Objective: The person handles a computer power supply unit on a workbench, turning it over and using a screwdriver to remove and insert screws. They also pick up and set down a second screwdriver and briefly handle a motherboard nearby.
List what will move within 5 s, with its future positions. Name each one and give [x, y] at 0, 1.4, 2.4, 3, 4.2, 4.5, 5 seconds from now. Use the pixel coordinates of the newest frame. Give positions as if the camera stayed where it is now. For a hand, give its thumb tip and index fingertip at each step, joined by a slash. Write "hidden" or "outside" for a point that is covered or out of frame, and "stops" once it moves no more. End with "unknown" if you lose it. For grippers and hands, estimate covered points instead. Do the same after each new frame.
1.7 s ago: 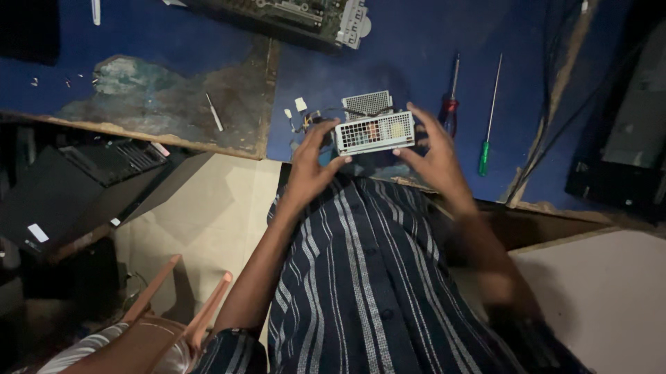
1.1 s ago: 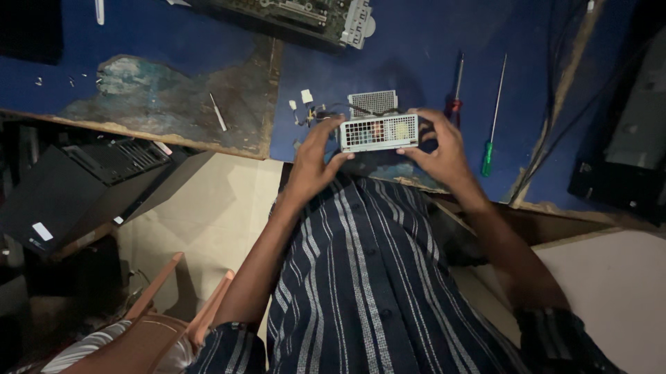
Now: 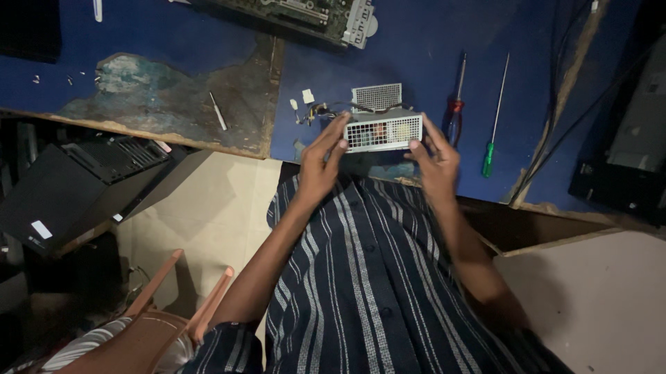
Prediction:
grey metal power supply unit with cables: [382, 125] [379, 127] [379, 125] [378, 125] [358, 139] [352, 136] [346, 140]
left hand: [345, 140]/[345, 115] [347, 147]/[344, 117] [352, 153]/[344, 117] [355, 155]/[347, 116] [376, 161]/[392, 130] [374, 163]/[388, 125] [364, 164]/[383, 133]
right hand: [411, 142]/[422, 115] [402, 146]/[417, 124] [397, 164]/[415, 116] [401, 153]/[409, 121] [389, 168]/[406, 135] [392, 148]/[393, 135] [386, 154]/[389, 141]

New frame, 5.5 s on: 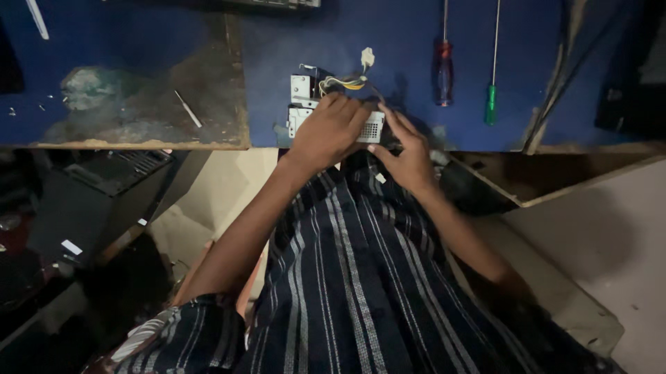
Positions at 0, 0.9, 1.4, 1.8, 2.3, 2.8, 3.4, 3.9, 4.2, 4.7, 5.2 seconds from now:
grey metal power supply unit with cables: [335, 119] [350, 118] [346, 117] [369, 115] [368, 124] [369, 116] [370, 119] [371, 117] [370, 115] stops
left hand: [363, 145]/[369, 108] [328, 140]/[310, 98] [322, 142]/[309, 99] [328, 130]/[315, 91] [343, 147]/[324, 109] [351, 143]/[325, 106] [362, 149]/[332, 110] [361, 147]/[331, 110] [360, 148]/[328, 109] [359, 147]/[326, 107] [359, 143]/[324, 103]
right hand: [373, 149]/[384, 106] [382, 149]/[408, 82] [371, 149]/[391, 98] [388, 138]/[384, 99] [386, 146]/[370, 111] [398, 136]/[382, 83] [400, 138]/[381, 90] [387, 137]/[394, 105] [386, 128]/[386, 93] [385, 126]/[381, 93] [386, 123]/[377, 87]

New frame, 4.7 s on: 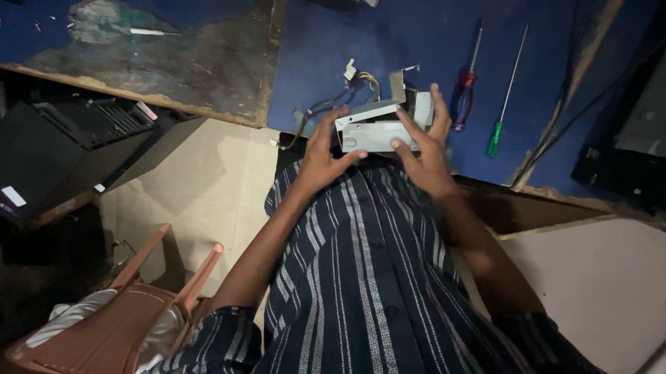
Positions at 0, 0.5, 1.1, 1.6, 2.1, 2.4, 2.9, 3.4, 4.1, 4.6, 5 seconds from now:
left hand: [365, 154]/[342, 109] [365, 151]/[341, 105] [360, 146]/[340, 105] [363, 143]/[344, 108] [362, 140]/[345, 108] [350, 124]/[347, 109] [364, 152]/[342, 112] [365, 153]/[350, 114] [366, 147]/[353, 108] [368, 152]/[365, 115] [366, 150]/[372, 105]
right hand: [393, 140]/[397, 109] [395, 138]/[396, 102] [393, 138]/[393, 101] [386, 111]/[393, 106] [393, 109]/[393, 100] [392, 107]/[393, 99] [393, 112]/[396, 106] [405, 151]/[395, 100] [398, 147]/[399, 111] [400, 153]/[419, 87] [393, 149]/[432, 77]

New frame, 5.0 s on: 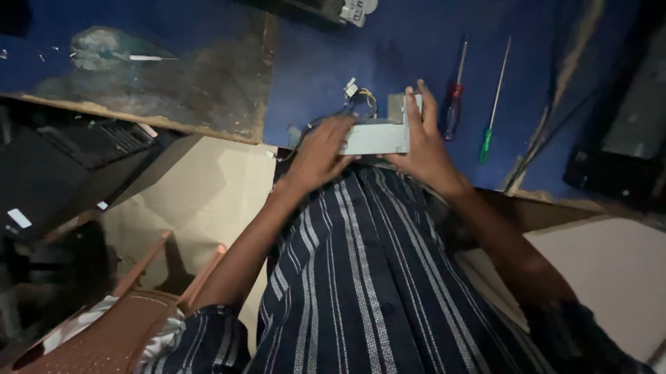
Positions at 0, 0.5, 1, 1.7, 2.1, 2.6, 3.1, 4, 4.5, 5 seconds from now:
grey metal power supply unit with cables: [375, 134] [366, 136] [368, 140] [353, 133] [351, 128] [352, 125] [357, 117] [350, 124] [366, 131] [373, 141]
left hand: [353, 157]/[355, 115] [265, 88]/[282, 52] [317, 132]/[330, 107] [350, 158]/[357, 119] [337, 157]/[332, 110] [325, 134]/[316, 99] [327, 131]/[324, 106] [332, 147]/[339, 106] [360, 157]/[368, 115] [375, 160]/[378, 127]
right hand: [379, 155]/[410, 87] [370, 153]/[413, 86] [378, 162]/[385, 108] [364, 166]/[393, 108] [372, 157]/[380, 119] [375, 155]/[384, 117] [331, 147]/[333, 110] [376, 145]/[388, 112] [394, 153]/[408, 121] [404, 158]/[411, 127]

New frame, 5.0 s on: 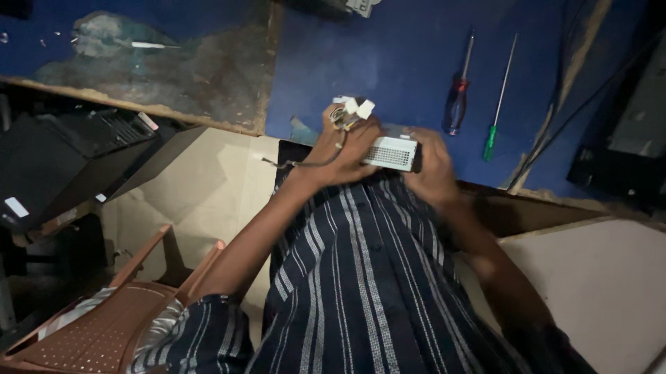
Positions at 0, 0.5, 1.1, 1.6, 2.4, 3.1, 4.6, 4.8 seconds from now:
grey metal power supply unit with cables: [375, 148] [361, 145] [356, 149] [354, 151] [354, 156] [353, 152] [354, 129] [354, 121]
left hand: [376, 166]/[380, 134] [353, 180]/[360, 146] [337, 159]/[338, 122] [347, 198]/[353, 170] [358, 216]/[366, 194] [335, 181]/[343, 136] [339, 148]/[333, 108] [339, 141]/[337, 103]
right hand: [404, 164]/[411, 135] [378, 165]/[390, 129] [378, 173]/[381, 141] [368, 184]/[371, 159] [370, 178]/[363, 162] [365, 171]/[365, 144] [364, 148]/[370, 117] [368, 142]/[375, 113]

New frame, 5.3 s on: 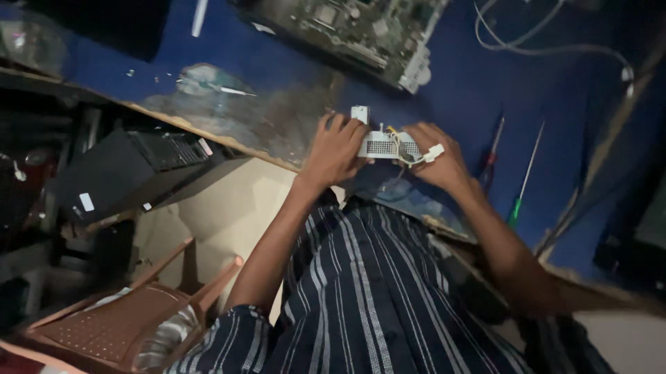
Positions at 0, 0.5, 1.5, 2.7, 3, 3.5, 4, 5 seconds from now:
red and blue handled screwdriver: [491, 158] [491, 158] [491, 158] [499, 161] [477, 176] [395, 179] [383, 176] [422, 165]
small silver screw: hidden hidden hidden hidden [317, 131] [339, 141] [334, 140] [365, 126]
left hand: [369, 163]/[368, 129] [301, 136]/[295, 108] [190, 109]/[182, 100] [272, 114]/[273, 109] [312, 123]/[314, 114] [328, 139]/[331, 133] [330, 141]/[334, 135] [354, 166]/[360, 115]
right hand: [399, 162]/[405, 133] [432, 178]/[459, 147] [411, 189]/[441, 168] [502, 190]/[518, 189] [508, 234]/[530, 227] [446, 244]/[492, 234] [433, 241]/[479, 230] [458, 204]/[518, 210]

